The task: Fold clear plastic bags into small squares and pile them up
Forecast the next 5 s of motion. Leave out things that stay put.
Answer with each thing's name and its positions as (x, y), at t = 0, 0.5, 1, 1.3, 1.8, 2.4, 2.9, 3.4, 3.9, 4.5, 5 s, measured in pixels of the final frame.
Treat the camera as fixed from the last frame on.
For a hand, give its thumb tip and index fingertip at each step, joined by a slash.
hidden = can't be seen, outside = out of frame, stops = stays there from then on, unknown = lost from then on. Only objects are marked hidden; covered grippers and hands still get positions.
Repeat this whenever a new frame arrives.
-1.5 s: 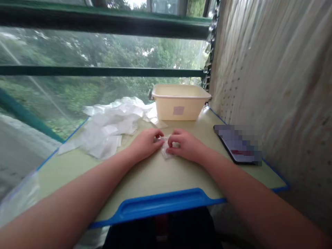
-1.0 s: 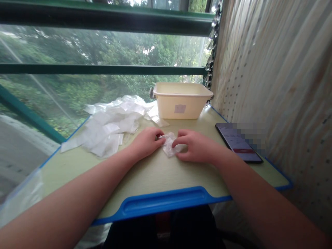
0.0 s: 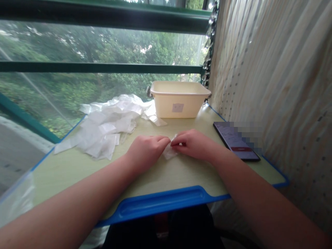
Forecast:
small folded clear plastic bag: (170, 150) (176, 146) (177, 145) (180, 146) (176, 148) (178, 153) (179, 154) (179, 153) (180, 154) (179, 155) (177, 151)
left hand: (164, 145)/(167, 144) (170, 158)/(174, 155) (173, 157)/(181, 150) (177, 162)/(184, 153) (183, 168)/(185, 158) (188, 189)/(185, 159) (193, 191)/(189, 157) (193, 183)/(188, 157) (193, 182)/(187, 158) (191, 179)/(187, 160) (178, 161)/(178, 165)
right hand: (175, 148)/(171, 150) (180, 147)/(179, 146) (180, 142)/(175, 141) (181, 141)/(178, 141) (174, 143)/(163, 138) (173, 141)/(166, 134) (173, 144)/(166, 134) (173, 143)/(166, 134) (173, 142)/(167, 134) (172, 143)/(166, 134) (177, 145)/(173, 138)

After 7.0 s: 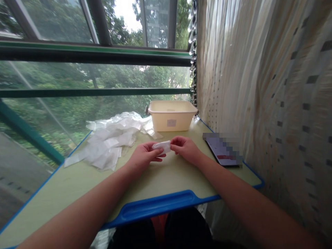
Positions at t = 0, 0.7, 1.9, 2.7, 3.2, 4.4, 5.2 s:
small folded clear plastic bag: (163, 147) (163, 148) (164, 153) (165, 147) (165, 149) (164, 142) hidden
left hand: (164, 149)/(164, 147) (167, 152)/(168, 146) (164, 148)/(166, 150) (163, 148)/(164, 151) (163, 151)/(165, 153) (160, 141)/(163, 146) (159, 100)/(160, 102)
right hand: (170, 147)/(171, 146) (168, 148)/(167, 150) (170, 150)/(168, 146) (170, 148)/(167, 148) (171, 149)/(171, 149) (169, 138)/(168, 144) (174, 116)/(172, 113)

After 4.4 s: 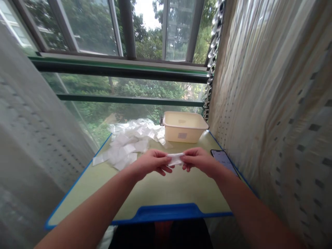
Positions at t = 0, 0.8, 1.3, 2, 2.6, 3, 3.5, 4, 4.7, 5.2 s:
clear plastic bag: (162, 140) (162, 140) (149, 134) (164, 150) (167, 157) (168, 157) (170, 154) (172, 157) (174, 159) (171, 159)
left hand: (173, 159)/(174, 162) (173, 115)/(174, 115) (149, 132)/(150, 132) (159, 151)/(163, 148) (167, 158)/(163, 152) (166, 154)/(166, 156) (164, 148)/(162, 146) (164, 154)/(162, 144) (168, 154)/(169, 154) (169, 156)/(169, 154)
right hand: (181, 158)/(179, 161) (185, 129)/(183, 126) (149, 137)/(147, 136) (167, 160)/(166, 154) (177, 161)/(173, 162) (172, 160)/(174, 159) (175, 155)/(176, 154) (172, 160)/(170, 156) (171, 152)/(168, 154) (170, 160)/(167, 151)

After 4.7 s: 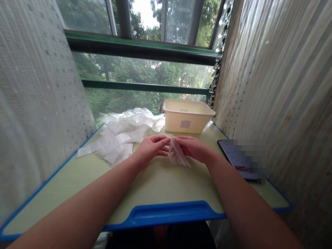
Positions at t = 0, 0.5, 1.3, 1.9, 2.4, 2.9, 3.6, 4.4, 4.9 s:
clear plastic bag: (176, 151) (173, 152) (174, 147) (177, 140) (175, 148) (173, 148) (169, 161) (168, 153) (173, 169)
left hand: (172, 141)/(172, 143) (172, 144)/(171, 142) (166, 143)/(166, 136) (163, 138)/(162, 135) (158, 132)/(160, 136) (157, 126)/(163, 133) (157, 152)/(166, 142) (179, 183)/(188, 169) (170, 149)/(173, 142)
right hand: (175, 139)/(170, 143) (172, 149)/(169, 140) (178, 133)/(176, 140) (186, 130)/(177, 130) (180, 143)/(180, 131) (190, 130)/(185, 130) (177, 153)/(168, 147) (184, 137)/(182, 136) (185, 136)/(186, 137)

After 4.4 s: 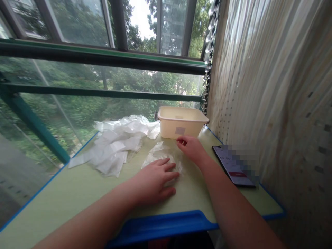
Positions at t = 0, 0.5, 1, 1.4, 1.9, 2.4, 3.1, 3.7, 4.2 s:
clear plastic bag: (163, 159) (168, 176) (166, 175) (167, 163) (171, 171) (168, 171) (167, 183) (169, 176) (162, 180)
left hand: (173, 191)/(182, 176) (164, 156)/(167, 149) (159, 151)/(160, 154) (152, 143)/(152, 143) (163, 152)/(158, 142) (156, 153)/(159, 144) (171, 161)/(171, 161) (166, 151)/(166, 152) (160, 164)/(162, 149)
right hand: (179, 143)/(176, 142) (179, 142)/(180, 143) (181, 157)/(180, 156) (186, 147)/(184, 148) (185, 149)/(184, 150) (179, 150)/(181, 151) (175, 162)/(175, 164) (176, 158)/(172, 146) (178, 162)/(170, 154)

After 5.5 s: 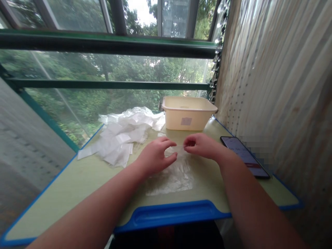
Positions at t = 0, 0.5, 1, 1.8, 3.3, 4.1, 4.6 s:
clear plastic bag: (171, 173) (173, 173) (175, 171) (176, 170) (179, 166) (179, 167) (172, 168)
left hand: (176, 154)/(178, 147) (176, 161)/(176, 161) (176, 149)/(175, 152) (170, 141)/(169, 137) (183, 164)/(180, 161) (178, 173)/(176, 171) (166, 151)/(159, 150)
right hand: (186, 148)/(185, 149) (185, 162)/(183, 161) (183, 155)/(182, 153) (183, 148)/(181, 149) (184, 157)/(179, 153) (186, 166)/(181, 162) (170, 145)/(172, 142)

